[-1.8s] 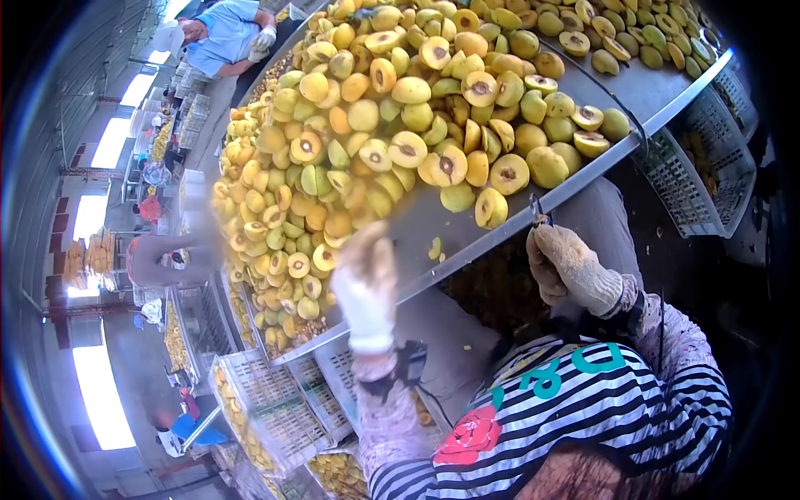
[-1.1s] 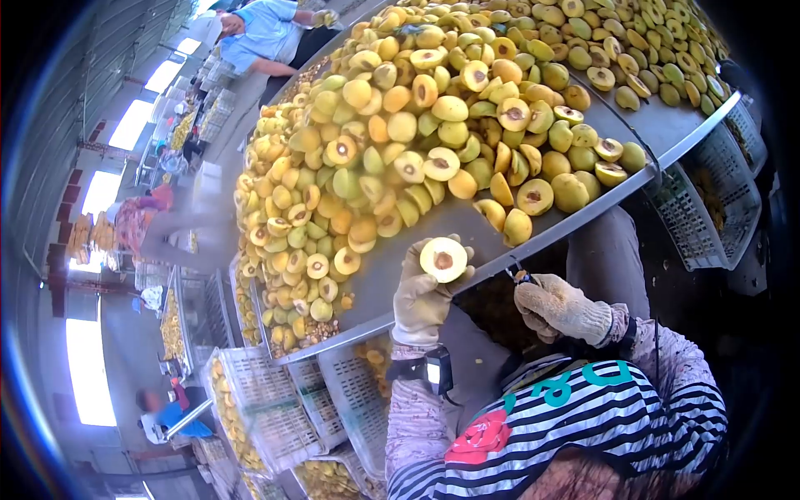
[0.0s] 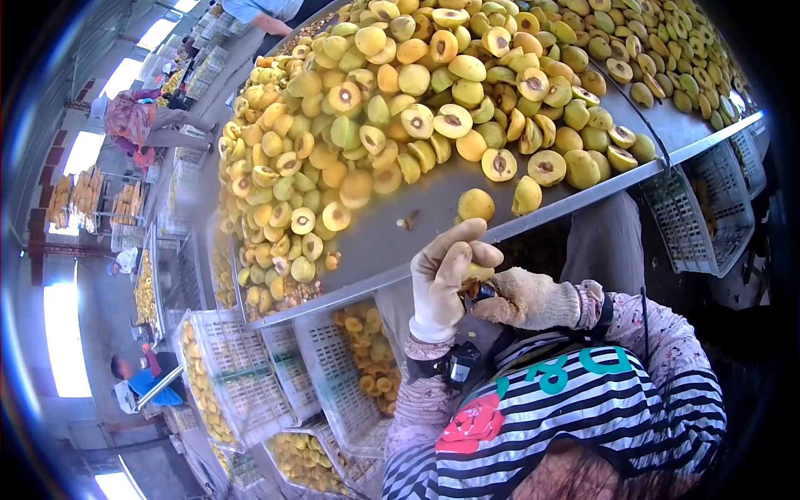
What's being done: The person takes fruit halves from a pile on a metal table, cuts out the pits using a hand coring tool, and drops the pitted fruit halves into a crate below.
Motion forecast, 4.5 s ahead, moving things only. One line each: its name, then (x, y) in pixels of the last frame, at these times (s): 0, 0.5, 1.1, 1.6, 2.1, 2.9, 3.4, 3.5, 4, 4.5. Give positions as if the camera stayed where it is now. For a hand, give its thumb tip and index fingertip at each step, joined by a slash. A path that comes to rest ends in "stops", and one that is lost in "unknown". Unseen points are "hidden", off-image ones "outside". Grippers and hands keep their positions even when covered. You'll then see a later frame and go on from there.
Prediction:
metal coring tool with dark handle: (479, 290) (472, 299) (504, 301) (553, 253) (480, 272) (475, 292) (488, 294) (495, 318) (506, 294) (552, 257)
yellow peach half: (475, 206) (475, 206) (475, 206) (480, 199) (459, 263) (468, 273) (477, 261) (459, 263) (381, 329) hidden
left hand: (462, 249)/(477, 228) (473, 244)/(501, 238) (395, 289)/(403, 281) (492, 211)/(486, 181) (423, 243)/(457, 231) (460, 242)/(486, 232) (449, 233)/(469, 217) (424, 243)/(449, 225) (388, 323)/(388, 320) (517, 164)/(490, 148)
right hand: (475, 310)/(474, 303) (477, 306)/(495, 333) (513, 313)/(529, 341) (551, 272)/(558, 299) (476, 288)/(479, 298) (472, 306)/(490, 332) (509, 276)/(523, 324) (491, 341)/(508, 338) (502, 323)/(511, 317) (545, 285)/(542, 285)

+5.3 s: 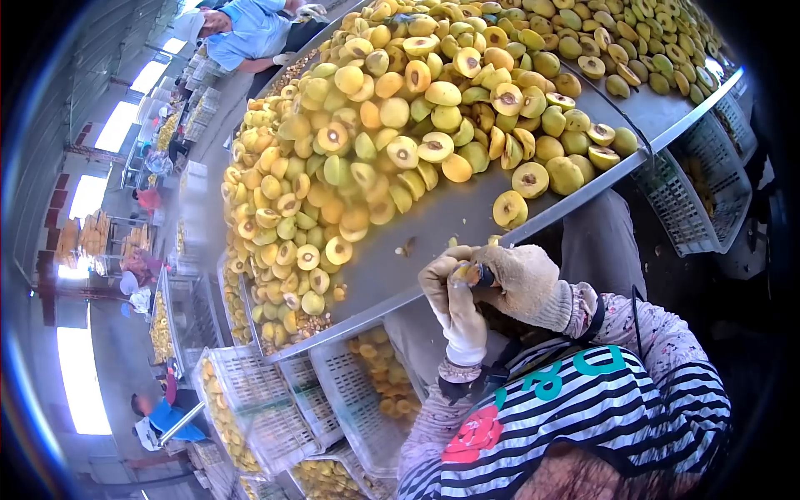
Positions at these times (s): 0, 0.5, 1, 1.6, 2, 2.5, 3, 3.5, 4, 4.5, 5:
metal coring tool with dark handle: (481, 275) (498, 237) (518, 272) (500, 288) (483, 288) (484, 303) (479, 328) (520, 255) (561, 234) (486, 274) (484, 278)
yellow peach half: (465, 272) (456, 273) (447, 274) (466, 281) (464, 280) (472, 286) (467, 289) hidden hidden hidden hidden
yellow peach half: (510, 209) (510, 209) (510, 209) (510, 209) (510, 209) (510, 209) (510, 209) (510, 209) (495, 208) (458, 277) (459, 274)
left hand: (460, 271)/(455, 264) (404, 246)/(404, 240) (461, 270)/(475, 256) (434, 261)/(453, 239) (427, 259)/(440, 236) (453, 260)/(464, 234) (436, 258)/(444, 234) (416, 293)/(406, 275) (504, 204)/(490, 189) (460, 291)/(449, 249) (467, 280)/(451, 248)
right hand: (476, 289)/(474, 261) (494, 260)/(504, 248) (523, 294)/(519, 272) (504, 306)/(511, 321) (478, 305)/(477, 310) (480, 323)/(486, 328) (496, 310)/(518, 349) (520, 271)/(525, 296) (555, 244)/(557, 269) (482, 286)/(481, 255) (475, 294)/(470, 280)

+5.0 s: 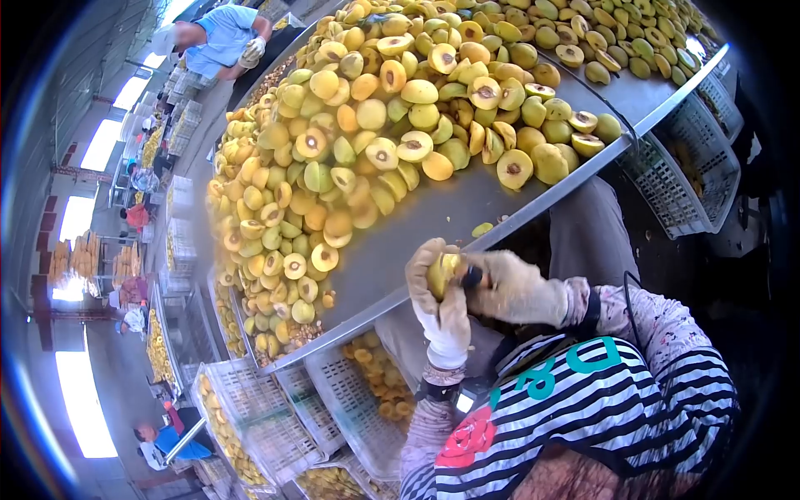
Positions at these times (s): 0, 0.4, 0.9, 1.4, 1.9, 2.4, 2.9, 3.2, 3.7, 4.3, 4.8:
metal coring tool with dark handle: (470, 276) (471, 298) (450, 306) (459, 309) (459, 312) (458, 300) (458, 306) (461, 311) (448, 308) (455, 312) (452, 316)
yellow peach half: (445, 274) (436, 284) (431, 295) (443, 299) (444, 301) (437, 292) (442, 299) (443, 305) (431, 296) (448, 300) (450, 301)
left hand: (453, 280)/(435, 248) (400, 275)/(415, 247) (391, 291)/(416, 264) (421, 311)/(434, 281) (427, 307)/(443, 295) (396, 292)/(417, 267) (416, 308)/(436, 287) (415, 303)/(434, 278) (398, 315)/(411, 282) (437, 291)/(452, 263) (451, 286)/(474, 264)
right hand: (462, 293)/(457, 279) (470, 320)/(472, 310) (445, 328)/(443, 316) (455, 337)/(444, 313) (450, 337)/(445, 312) (446, 318)/(448, 305) (453, 331)/(451, 309) (455, 339)/(449, 314) (442, 329)/(436, 320) (445, 333)/(458, 323) (446, 328)/(484, 344)

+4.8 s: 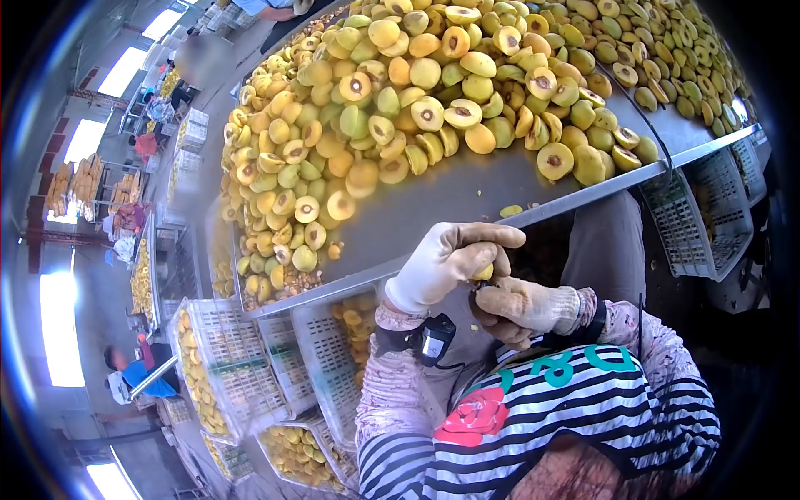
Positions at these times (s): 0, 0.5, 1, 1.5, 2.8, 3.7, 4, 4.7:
metal coring tool with dark handle: (481, 285) (479, 290) (485, 291) (488, 284) (503, 279) (502, 270) (457, 278) (469, 286)
yellow peach half: (482, 269) (483, 277) (481, 272) (486, 268) (467, 250) hidden hidden hidden
yellow peach half: hidden hidden hidden hidden hidden hidden (428, 265) (454, 272)
left hand: (494, 251)/(515, 237) (495, 261)/(513, 246) (466, 253)/(486, 255) (470, 239)/(485, 268) (437, 222)/(457, 226) (350, 205)/(338, 191) (425, 251)/(425, 239) (432, 244)/(457, 235)
right hand: (475, 296)/(506, 321) (471, 299)/(489, 318) (479, 297)/(499, 327) (483, 297)/(500, 327) (526, 267)/(531, 318) (508, 289)/(519, 307) (460, 295)/(465, 311) (461, 306)/(464, 301)

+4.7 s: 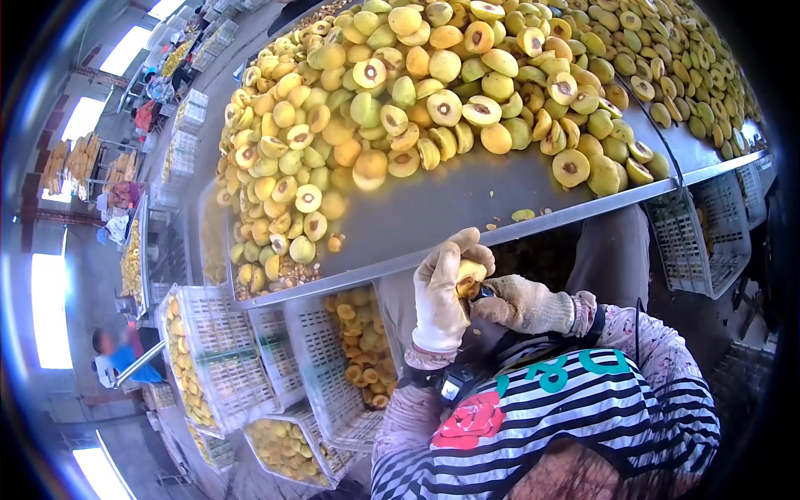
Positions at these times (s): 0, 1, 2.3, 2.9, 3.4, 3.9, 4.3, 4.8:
metal coring tool with dark handle: (481, 291) (523, 273) (491, 291) (523, 287) (518, 261) (495, 267) (504, 248) (524, 226)
yellow peach half: (370, 165) (370, 165) (481, 278) (513, 267) (368, 331) hidden hidden hidden
yellow peach half: (332, 206) (332, 206) (332, 206) (332, 206) (332, 206) (383, 233) (488, 283) (516, 235)
left hand: (448, 246)/(473, 237) (349, 186)/(349, 180) (459, 249)/(482, 257) (497, 225)/(516, 254) (332, 259)/(333, 255) (390, 235)/(379, 213) (480, 281)/(473, 249) (517, 276)/(518, 269)
right hand: (474, 312)/(473, 306) (530, 284)/(539, 314) (482, 308)/(479, 307) (533, 274)/(550, 313) (529, 263)/(532, 304) (491, 289)/(506, 304) (490, 281)/(484, 259) (507, 242)/(502, 255)

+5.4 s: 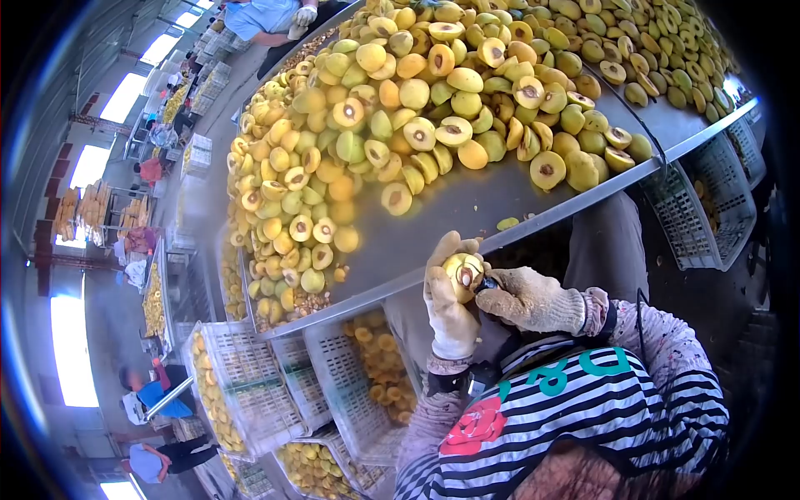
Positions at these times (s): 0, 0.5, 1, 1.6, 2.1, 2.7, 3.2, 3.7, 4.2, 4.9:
metal coring tool with dark handle: (484, 282) (480, 289) (482, 298) (482, 306) (487, 303) (477, 323) (494, 281) (498, 259) (475, 302) (485, 305)
yellow peach half: (464, 275) (461, 280) (463, 288) (464, 298) (474, 292) (453, 282) hidden hidden hidden hidden
yellow peach half: hidden hidden hidden hidden hidden hidden hidden (458, 271) (452, 294) (470, 293)
left hand: (427, 269)/(450, 236) (433, 259)/(449, 244) (446, 267)/(466, 260) (443, 276)/(464, 257) (469, 262)/(485, 249) (432, 251)/(447, 239) (375, 229)/(366, 224) (457, 276)/(445, 251) (410, 275)/(446, 262) (437, 264)/(478, 266)
right hand: (477, 302)/(479, 295) (474, 312)/(472, 309) (475, 323)/(472, 315) (470, 328)/(468, 311) (479, 325)/(482, 329) (495, 306)/(517, 342) (502, 294)/(518, 319) (493, 270)/(498, 281) (469, 320)/(473, 312) (477, 323)/(472, 313)

